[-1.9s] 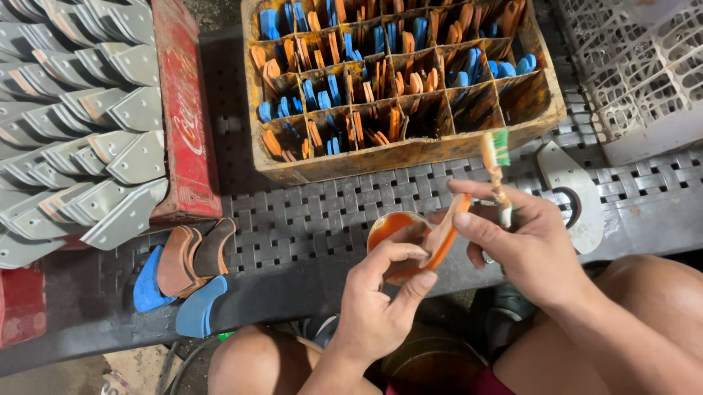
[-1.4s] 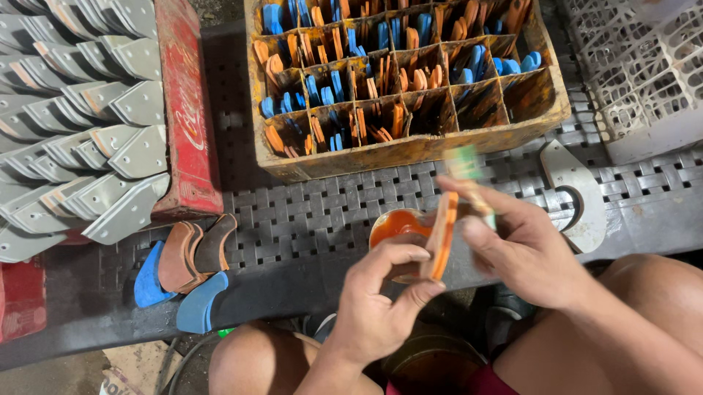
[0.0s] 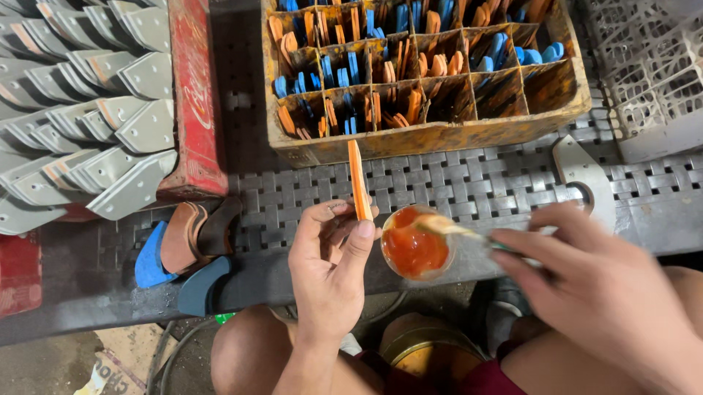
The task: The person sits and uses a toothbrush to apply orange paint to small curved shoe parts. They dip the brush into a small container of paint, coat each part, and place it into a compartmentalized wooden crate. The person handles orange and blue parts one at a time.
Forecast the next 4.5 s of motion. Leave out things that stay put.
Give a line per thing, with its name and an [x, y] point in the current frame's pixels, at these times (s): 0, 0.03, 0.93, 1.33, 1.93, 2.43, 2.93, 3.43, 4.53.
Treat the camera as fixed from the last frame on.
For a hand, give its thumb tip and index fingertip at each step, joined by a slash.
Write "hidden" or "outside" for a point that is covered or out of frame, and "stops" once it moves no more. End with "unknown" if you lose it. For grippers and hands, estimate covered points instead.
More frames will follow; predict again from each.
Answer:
green and white toothbrush: [483, 239] [489, 239] [456, 294] [602, 238] [440, 231] [520, 171] [480, 219] [503, 172] [486, 236]
orange curved shoe parts: [359, 184] [359, 184] [361, 186] [353, 185] [340, 182] [364, 191] [427, 203] [432, 209] [439, 208]
small cup of orange paint: [416, 244] [416, 244] [416, 244] [416, 244] [420, 240] [445, 190] stops
left hand: [366, 228]/[354, 211] [366, 229]/[353, 212] [367, 229]/[356, 211] [361, 226]/[350, 209] [347, 219]/[335, 200] [351, 223]/[355, 202] [403, 231]/[412, 208] [410, 242]/[418, 214] [437, 248]/[412, 203]
right hand: [495, 261]/[493, 239] [507, 259]/[504, 236] [465, 298]/[462, 293] [621, 236]/[580, 239] [427, 286]/[449, 174] [500, 221]/[528, 170] [481, 224]/[480, 214] [502, 186]/[507, 175] [500, 241]/[495, 223]

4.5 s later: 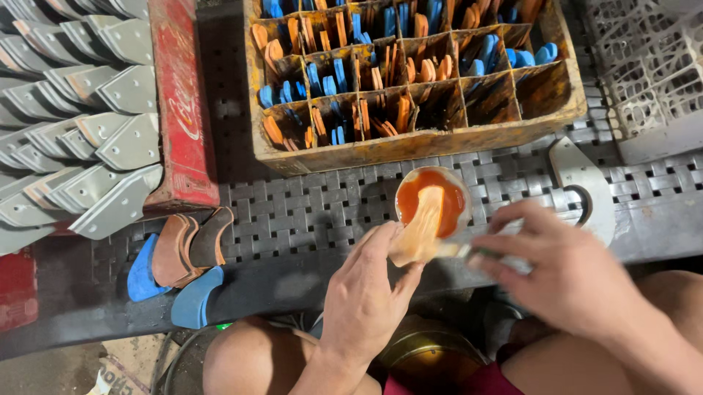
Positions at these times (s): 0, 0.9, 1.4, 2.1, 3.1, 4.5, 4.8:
green and white toothbrush: [472, 252] [566, 175] [489, 290] [474, 241] [486, 243] [473, 245] [474, 240]
orange curved shoe parts: [422, 227] [444, 247] [439, 254] [423, 250] [428, 252] [415, 228] [424, 230]
left hand: [421, 267]/[392, 224] [434, 280]/[417, 235] [446, 298]/[403, 219] [410, 265]/[449, 266] [417, 277]/[452, 273] [415, 258]/[392, 231] [417, 264]/[398, 233]
right hand: [486, 258]/[482, 238] [544, 202]/[560, 164] [509, 282]/[502, 267] [494, 243]/[490, 235] [502, 241]/[496, 227] [478, 251]/[486, 233] [486, 247]/[493, 228]

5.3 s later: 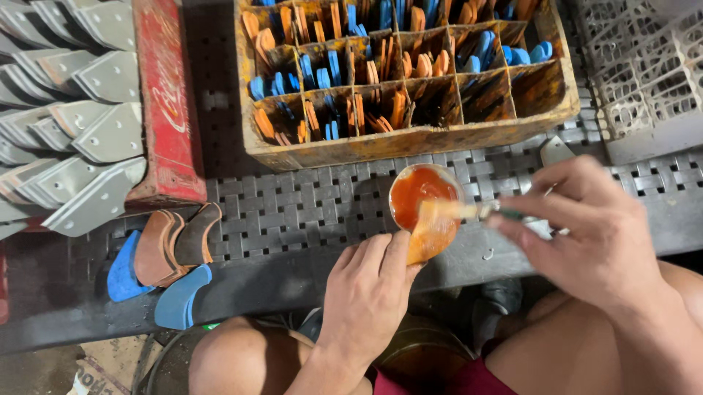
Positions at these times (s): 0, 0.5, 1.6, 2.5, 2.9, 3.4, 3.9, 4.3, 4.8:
green and white toothbrush: [483, 211] [504, 198] [466, 268] [543, 199] [518, 52] [445, 39] [402, 61] [403, 89] [402, 89]
orange curved shoe parts: [431, 235] [410, 225] [383, 236] [400, 225] [448, 96] [418, 95] hidden hidden hidden
left hand: [420, 269]/[407, 234] [409, 258]/[389, 228] [398, 264]/[409, 239] [421, 268]/[396, 199] [457, 303]/[452, 266] [453, 307]/[450, 286] [457, 315]/[450, 293] [460, 333]/[452, 302] [459, 340]/[449, 305]
right hand: [494, 220]/[504, 197] [502, 217]/[514, 198] [419, 290]/[434, 263] [451, 241]/[445, 210] [469, 105]/[467, 76] [424, 97]/[424, 83] [411, 98]/[409, 81] [411, 95]/[406, 83] [426, 92]/[413, 76]

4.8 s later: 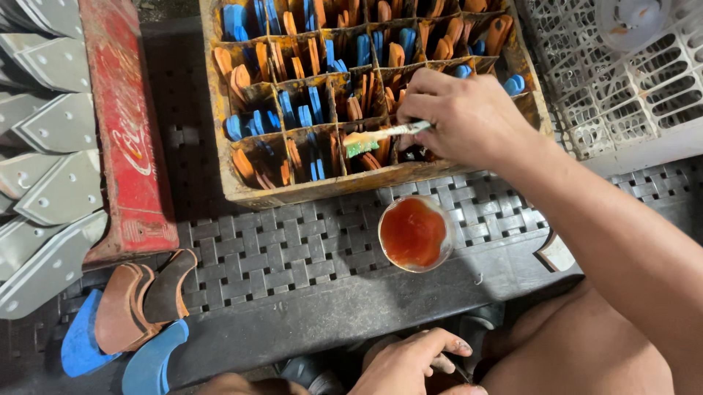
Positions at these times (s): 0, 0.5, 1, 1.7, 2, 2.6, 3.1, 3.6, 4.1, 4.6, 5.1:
green and white toothbrush: [395, 132] [411, 121] outside outside [290, 329] [546, 251] [509, 260] [528, 252] [469, 249] [466, 273] [498, 251]
blue curved shoe parts: [151, 360] [151, 360] [160, 356] [167, 356] [267, 313] [435, 277] [422, 266] [445, 275] [309, 233] [323, 234] [330, 235]
left hand: outside/[459, 352] outside/[458, 362] outside outside outside/[355, 389] [450, 346]/[443, 332] [459, 315]/[439, 307] [485, 358]/[453, 314] [364, 311]/[332, 283] [363, 314]/[333, 288] [376, 318]/[343, 293]
right hand: [419, 134]/[407, 118] [416, 165]/[417, 111] [190, 377]/[151, 377] [173, 390]/[137, 382] [279, 341]/[253, 335] [485, 283]/[478, 263] [475, 293]/[457, 250] [485, 287]/[462, 238] [493, 266]/[484, 241] [478, 276]/[473, 262] [512, 289]/[508, 258]

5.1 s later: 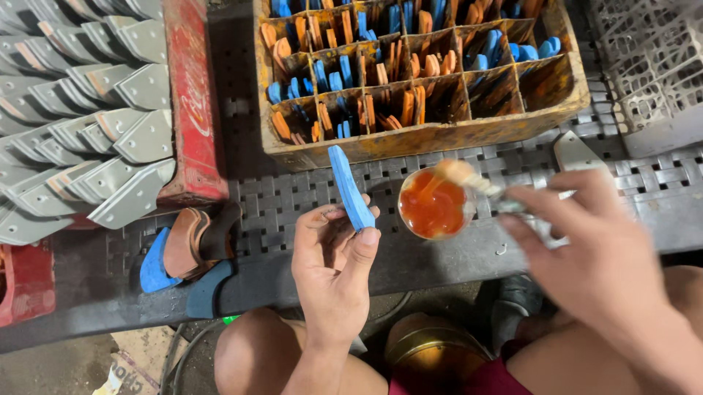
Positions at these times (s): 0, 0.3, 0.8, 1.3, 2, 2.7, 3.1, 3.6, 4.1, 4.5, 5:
green and white toothbrush: [494, 192] [467, 245] [460, 265] [544, 186] [497, 175] [472, 235] [468, 238] [541, 156] [466, 286] [519, 261] [485, 238]
blue curved shoe parts: [350, 189] [354, 189] [354, 186] [409, 203] [423, 212] [429, 208] [428, 211] [439, 219] [442, 245] [436, 228] [448, 245]
left hand: [371, 233]/[346, 214] [375, 235]/[350, 213] [371, 228]/[351, 209] [394, 231]/[393, 212] [405, 249]/[409, 221] [429, 250]/[400, 207] [427, 252]/[397, 211] [432, 253]/[409, 212] [410, 275]/[429, 209] [457, 263]/[453, 219] [440, 267]/[470, 261]
right hand: [505, 226]/[505, 200] [484, 257]/[477, 239] [480, 264]/[477, 263] [558, 208]/[545, 191] [507, 197]/[503, 173] [492, 246]/[482, 223] [499, 240]/[487, 217] [549, 178]/[563, 149] [508, 263]/[497, 247] [476, 269]/[497, 255] [505, 237]/[509, 247]

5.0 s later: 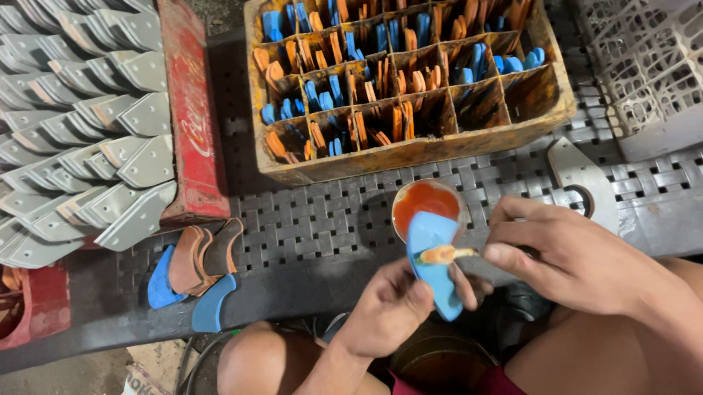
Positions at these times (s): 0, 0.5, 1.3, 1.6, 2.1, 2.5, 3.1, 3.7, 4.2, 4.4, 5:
green and white toothbrush: [472, 252] [492, 203] [478, 235] [494, 253] [522, 204] [454, 245] [469, 240] [480, 238] [511, 193] [483, 211] [473, 247]
blue curved shoe parts: [433, 262] [436, 268] [438, 272] [443, 274] [410, 232] [402, 227] [421, 234] [429, 239] [418, 232] [410, 230] [371, 233]
left hand: [423, 285]/[456, 277] [429, 298]/[463, 284] [430, 300]/[466, 290] [434, 304]/[468, 296] [418, 261]/[397, 236] [403, 256]/[383, 232] [411, 266]/[396, 239] [421, 271]/[406, 244] [416, 263]/[396, 235] [408, 260]/[389, 234] [384, 261]/[395, 233]
right hand: [490, 252]/[497, 261] [503, 225]/[511, 219] [495, 242]/[495, 232] [508, 256]/[501, 241] [520, 209]/[535, 193] [460, 248]/[474, 240] [469, 244]/[483, 226] [485, 239]/[502, 218] [508, 216]/[516, 198] [501, 218]/[505, 201] [416, 280]/[422, 251]

